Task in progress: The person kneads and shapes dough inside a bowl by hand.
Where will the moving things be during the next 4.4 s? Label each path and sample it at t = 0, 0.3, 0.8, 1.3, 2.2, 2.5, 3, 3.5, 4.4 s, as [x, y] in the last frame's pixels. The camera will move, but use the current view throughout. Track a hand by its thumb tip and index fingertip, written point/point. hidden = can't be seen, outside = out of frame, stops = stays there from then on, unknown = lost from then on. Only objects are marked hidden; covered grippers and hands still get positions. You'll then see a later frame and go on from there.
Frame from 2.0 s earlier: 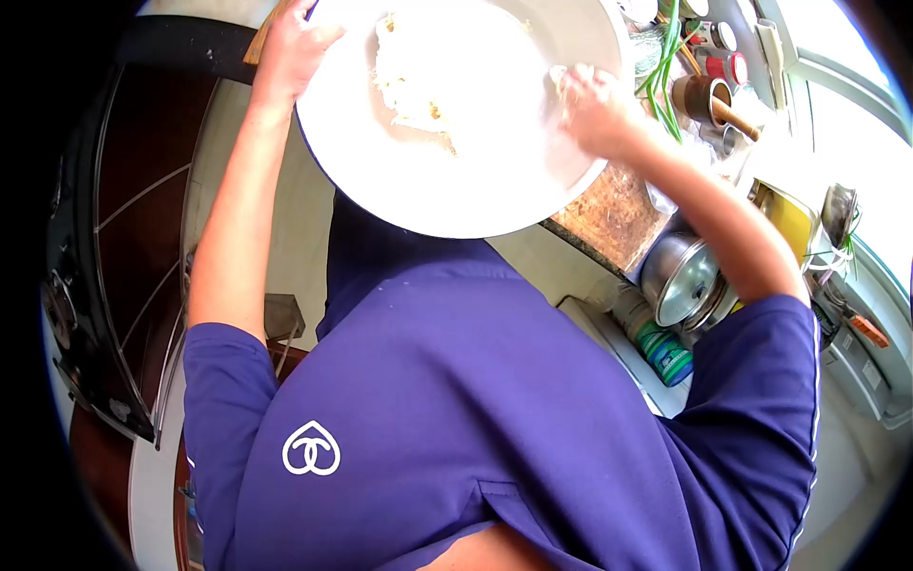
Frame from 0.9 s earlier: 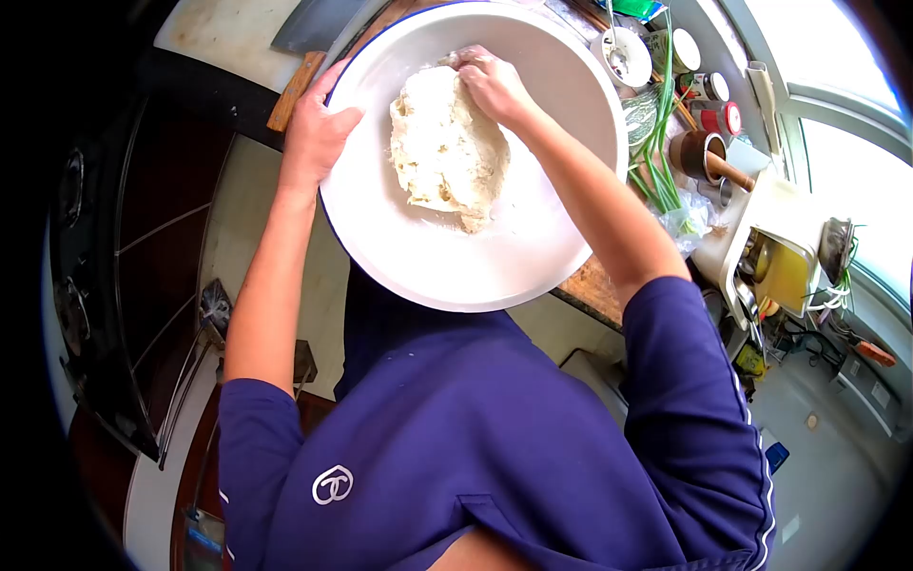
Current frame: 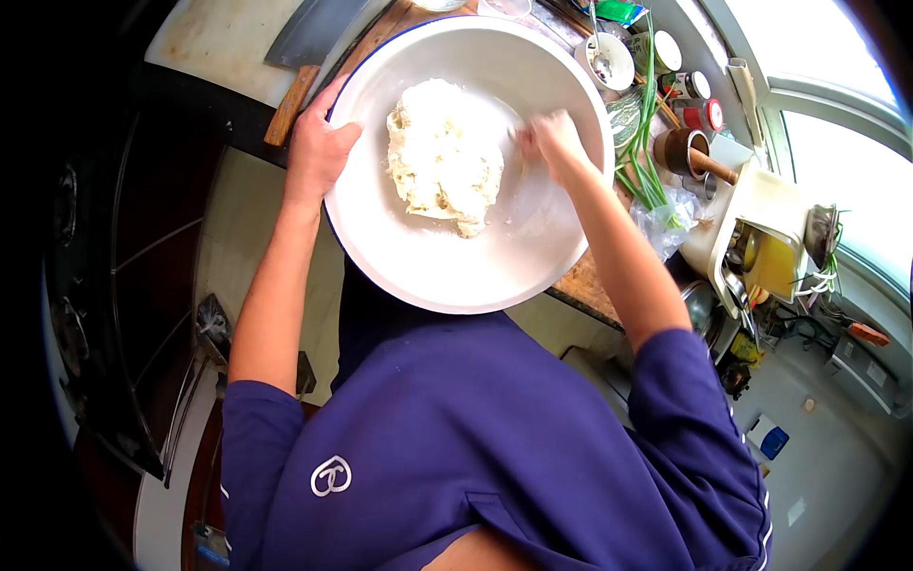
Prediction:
lump of pale dough: [444, 153] [444, 153] [434, 162] [436, 155] [436, 155] [436, 155] [439, 157] [492, 197] [483, 155]
left hand: [357, 120]/[356, 78] [354, 121]/[355, 82] [354, 119]/[357, 80] [334, 79]/[354, 78] [319, 85]/[349, 93] [331, 87]/[356, 97] [354, 93]/[357, 107] stops
right hand: [528, 118]/[521, 129] [546, 96]/[527, 108] [391, 147]/[404, 101] [368, 190]/[376, 186] [406, 232]/[409, 227] [414, 270]/[417, 264] [418, 136]/[434, 85] [503, 160]/[517, 140] [448, 100]/[478, 91]

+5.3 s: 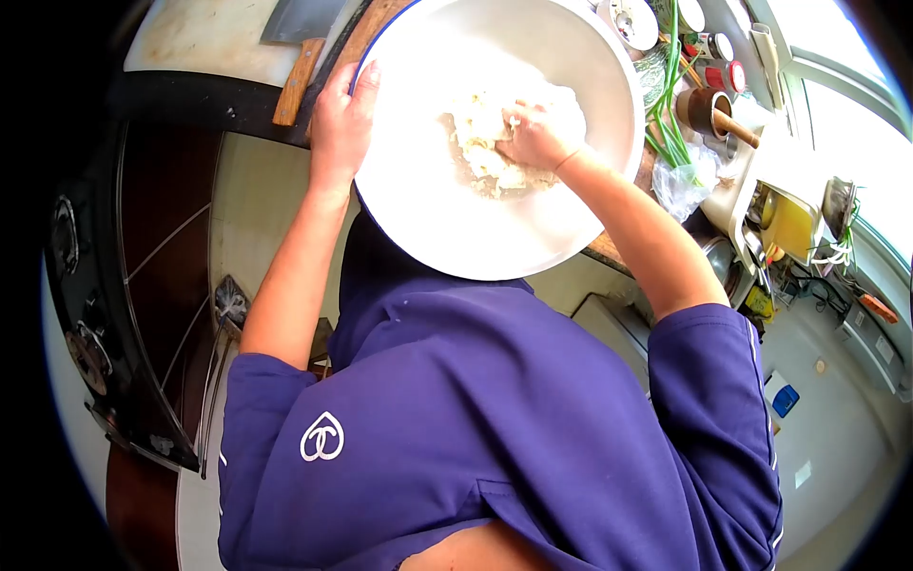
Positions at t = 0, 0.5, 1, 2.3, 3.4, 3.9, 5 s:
right hand: [496, 141]/[504, 124] [549, 158]/[544, 140] [535, 152]/[531, 140] [511, 97]/[487, 66] [541, 150]/[531, 141] [506, 171]/[506, 169] [527, 124]/[536, 122]

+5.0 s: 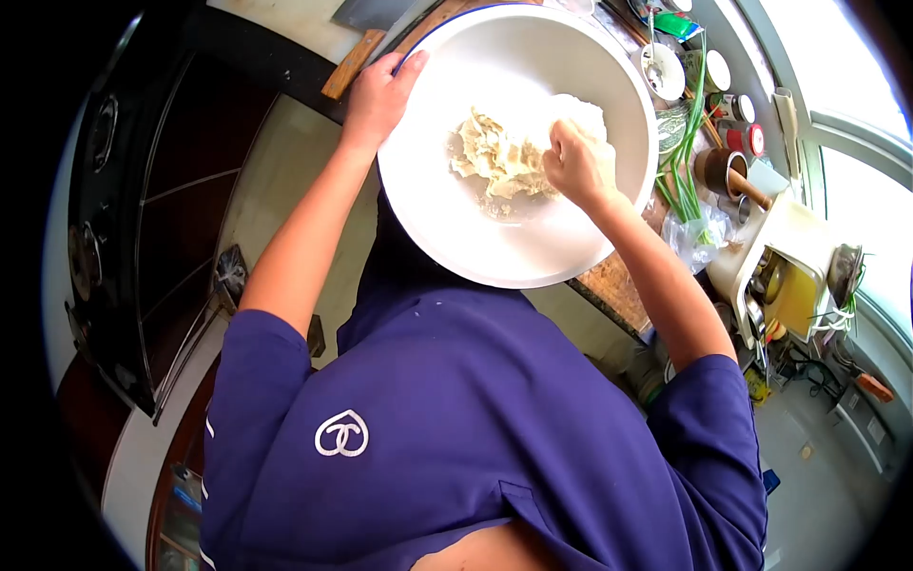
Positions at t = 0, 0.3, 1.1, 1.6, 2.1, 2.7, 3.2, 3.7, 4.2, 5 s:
lump of pale dough: [529, 146] [528, 146] [527, 145] [515, 93] [530, 126] [521, 104] [512, 111] [504, 167] [517, 105] [471, 165]
right hand: [544, 140]/[552, 141] [460, 123]/[465, 98] [509, 167]/[483, 132] [496, 91]/[469, 67] [510, 166]/[519, 143] [503, 126]/[499, 114] [490, 125]/[498, 65] [504, 191]/[514, 130] [477, 102]/[514, 70] [452, 182]/[459, 138]

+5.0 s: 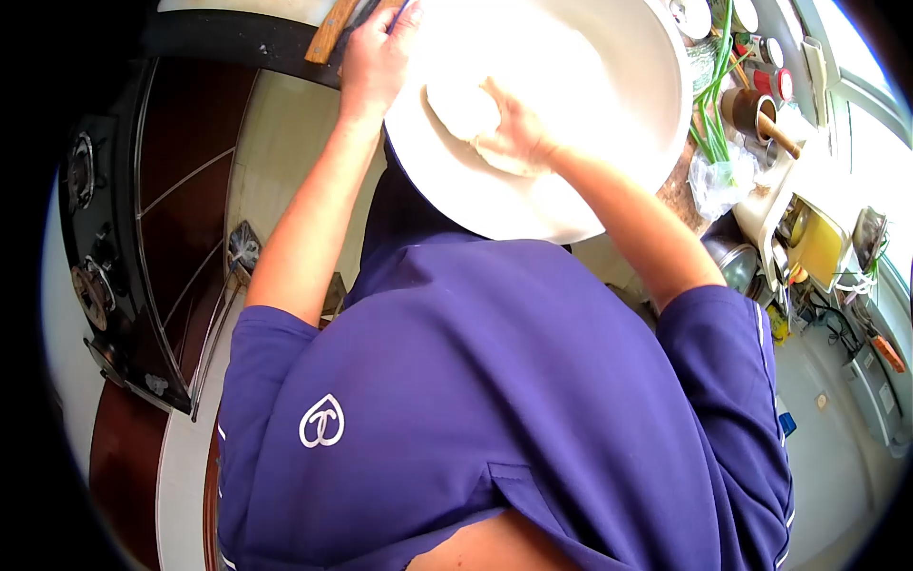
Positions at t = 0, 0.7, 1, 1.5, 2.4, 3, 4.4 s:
lump of pale dough: [488, 114] [486, 105] [504, 88] [488, 102] [548, 51] [506, 97] [552, 51]
right hand: [469, 135]/[472, 85] [472, 171]/[480, 122] [517, 85]/[537, 53] [461, 136]/[500, 83] [492, 60]/[513, 3] [488, 147]/[509, 72] [438, 150]/[450, 105]

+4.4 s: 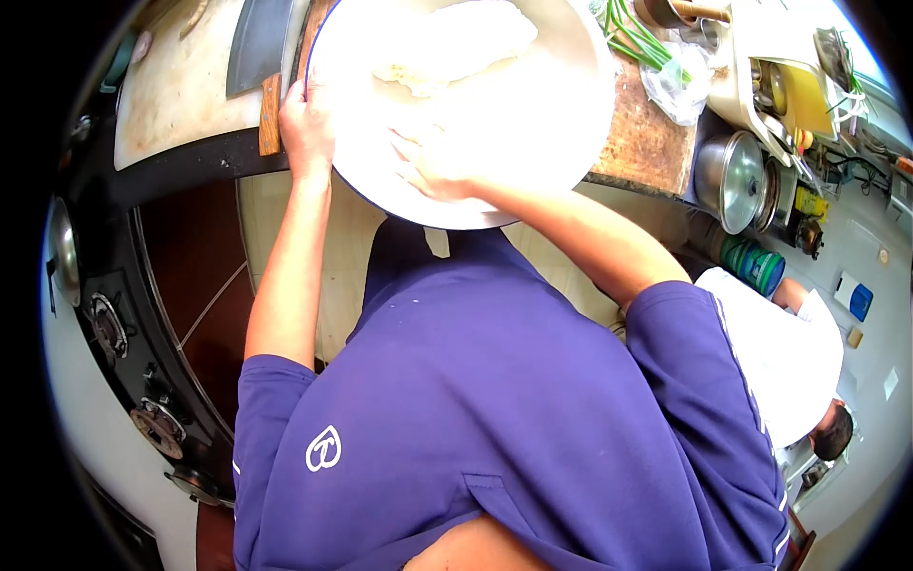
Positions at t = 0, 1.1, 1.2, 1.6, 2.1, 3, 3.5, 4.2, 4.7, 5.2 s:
right hand: [400, 176]/[393, 135] [392, 186]/[408, 155] [431, 192]/[437, 156] [449, 211]/[444, 195] [530, 196]/[524, 168] [488, 119]/[501, 101] [468, 134]/[486, 102] [422, 191]/[432, 151] [415, 211]/[414, 174] [400, 196]/[393, 195]

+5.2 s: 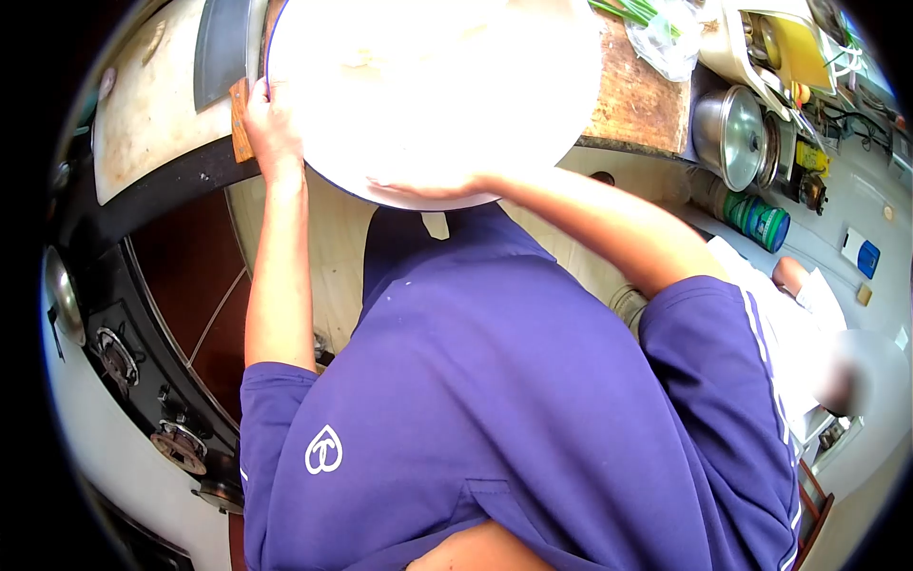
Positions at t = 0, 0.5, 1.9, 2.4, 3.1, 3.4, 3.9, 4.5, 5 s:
right hand: [381, 182]/[376, 182] [388, 176]/[398, 123] [368, 144]/[359, 94] [346, 143]/[358, 99] [405, 176]/[400, 146] [438, 115]/[466, 62] [443, 108]/[471, 61] [444, 149]/[448, 108] [405, 18]/outside

